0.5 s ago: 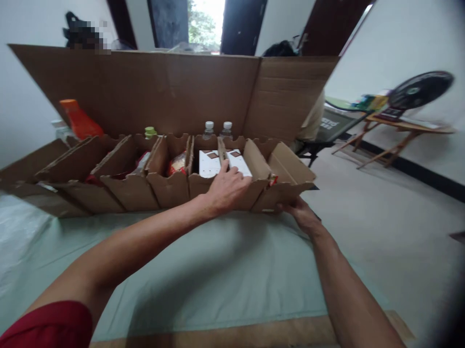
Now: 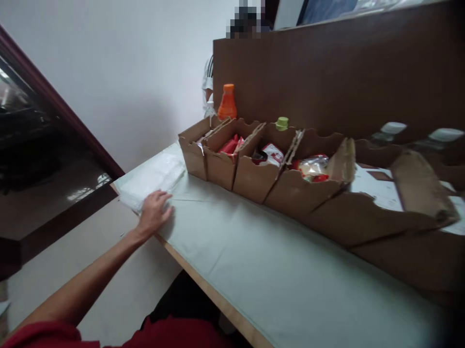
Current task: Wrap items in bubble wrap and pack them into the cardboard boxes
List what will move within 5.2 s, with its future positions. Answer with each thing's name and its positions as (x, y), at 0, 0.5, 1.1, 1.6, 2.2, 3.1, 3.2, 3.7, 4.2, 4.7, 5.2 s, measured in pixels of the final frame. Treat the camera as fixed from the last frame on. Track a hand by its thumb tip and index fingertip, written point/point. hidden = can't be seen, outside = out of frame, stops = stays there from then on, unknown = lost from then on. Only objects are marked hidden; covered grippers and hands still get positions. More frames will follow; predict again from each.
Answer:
bubble wrap sheet: (151, 181) (148, 174) (199, 221) (281, 289) (286, 296) (303, 313) (300, 308) (277, 282) (283, 275) (286, 274) (301, 282)
left hand: (170, 206)/(173, 197) (145, 184)/(146, 189) (236, 274)/(246, 269) (252, 282)/(267, 268) (232, 307)/(249, 278) (239, 267)/(237, 270) (237, 264)/(235, 268) (229, 246)/(229, 248) (235, 234)/(234, 235) (241, 228)/(242, 228) (259, 256)/(269, 241)

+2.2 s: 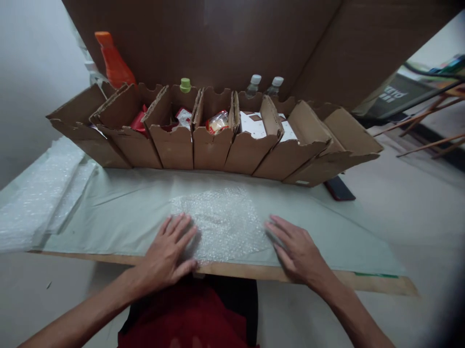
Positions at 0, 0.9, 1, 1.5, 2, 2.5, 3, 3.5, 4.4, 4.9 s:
bubble wrap sheet: (219, 224) (224, 225) (223, 224) (214, 218) (216, 211) (218, 210) (222, 209) (218, 210) (225, 219) (218, 219)
left hand: (193, 258)/(199, 229) (186, 227)/(187, 230) (184, 225)/(186, 230) (176, 216)/(178, 218) (178, 204)/(179, 205) (181, 196)/(183, 196) (200, 209)/(203, 194) (192, 226)/(197, 210) (191, 231)/(213, 210) (201, 244)/(204, 250)
right hand: (277, 241)/(263, 224) (261, 236)/(257, 223) (260, 230)/(255, 225) (251, 221)/(250, 220) (252, 213)/(252, 217) (252, 214)/(250, 218) (241, 217)/(240, 204) (249, 235)/(241, 219) (214, 257)/(208, 260) (224, 246)/(219, 235)

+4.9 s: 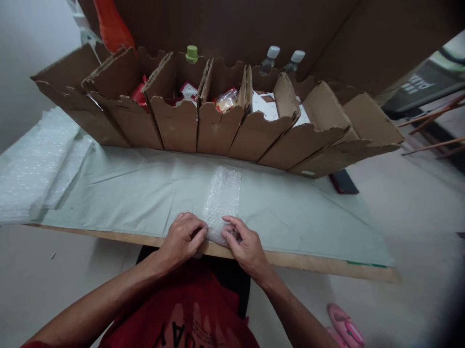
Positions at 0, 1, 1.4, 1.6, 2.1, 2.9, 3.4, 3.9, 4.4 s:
bubble wrap sheet: (222, 203) (225, 198) (232, 206) (234, 203) (236, 206) (237, 241) (317, 203) (356, 127) (354, 135)
left hand: (203, 226)/(205, 232) (213, 217)/(215, 213) (217, 211)/(216, 216) (219, 209)/(219, 209) (220, 205)/(224, 204) (257, 234)/(249, 229) (259, 226)/(254, 221) (242, 212)/(246, 213) (242, 214)/(243, 214)
right hand: (225, 229)/(221, 218) (225, 231)/(221, 225) (236, 224)/(230, 218) (229, 229)/(225, 224) (231, 225)/(231, 217) (248, 225)/(241, 221) (344, 202)/(342, 212) (361, 131)/(368, 130) (367, 144)/(357, 143)

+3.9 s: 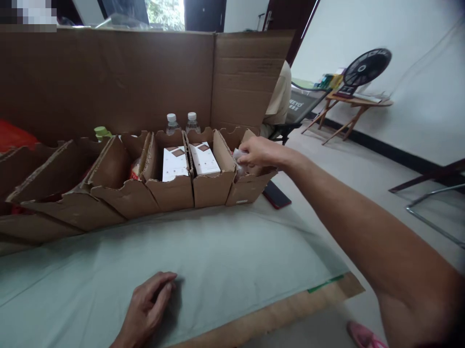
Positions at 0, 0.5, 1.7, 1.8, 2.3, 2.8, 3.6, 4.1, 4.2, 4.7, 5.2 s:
cardboard box with red snack packets: (248, 172) (248, 172) (259, 184) (260, 185) (255, 183) (254, 175) (253, 166) (251, 163) stops
bubble wrap sheet: (239, 161) (246, 165) (268, 188) (270, 190) (262, 194) (275, 261) stops
left hand: (170, 283)/(177, 280) (172, 285)/(177, 280) (242, 210)/(256, 205) (244, 210)/(255, 205) (239, 223)/(248, 201) (209, 273)/(223, 259) (186, 295)/(198, 283) (138, 322)/(152, 305) (114, 331)/(128, 312) outside (22, 337)/(42, 315)
right hand: (244, 163)/(245, 163) (255, 171)/(250, 171) unknown

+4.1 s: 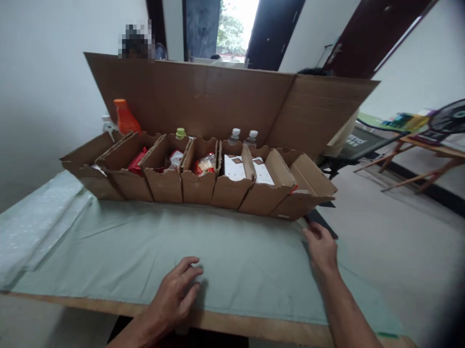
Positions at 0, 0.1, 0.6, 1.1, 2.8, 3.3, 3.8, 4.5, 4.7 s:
cardboard box with red snack packets: (304, 189) (304, 189) (304, 189) (304, 189) (224, 235) (249, 161) (243, 197) (324, 257) (329, 246)
left hand: (192, 282)/(203, 275) (176, 280)/(186, 272) (49, 260)/(62, 250) (127, 256)/(134, 248) (184, 259)/(182, 252) (170, 224)/(167, 194) (190, 248)/(187, 225) outside/(307, 299) outside/(309, 288)
right hand: (302, 225)/(306, 222) (295, 240)/(297, 237) (153, 259)/(150, 258) (304, 205)/(314, 185) (241, 264)/(247, 254) (262, 234)/(292, 222) (270, 249)/(287, 230) unknown

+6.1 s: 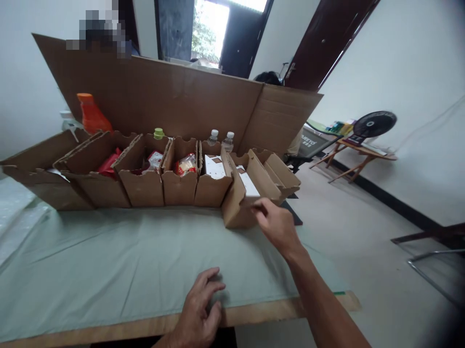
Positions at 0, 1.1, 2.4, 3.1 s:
cardboard box with white carton: (248, 191) (195, 213) (229, 206) (209, 216)
left hand: (213, 302)/(225, 288) (176, 236)/(167, 222) (187, 239)/(180, 218) (174, 242)/(171, 228)
right hand: (253, 208)/(252, 209) (220, 231)/(224, 215) (238, 230)/(245, 221) (226, 237)/(230, 227)

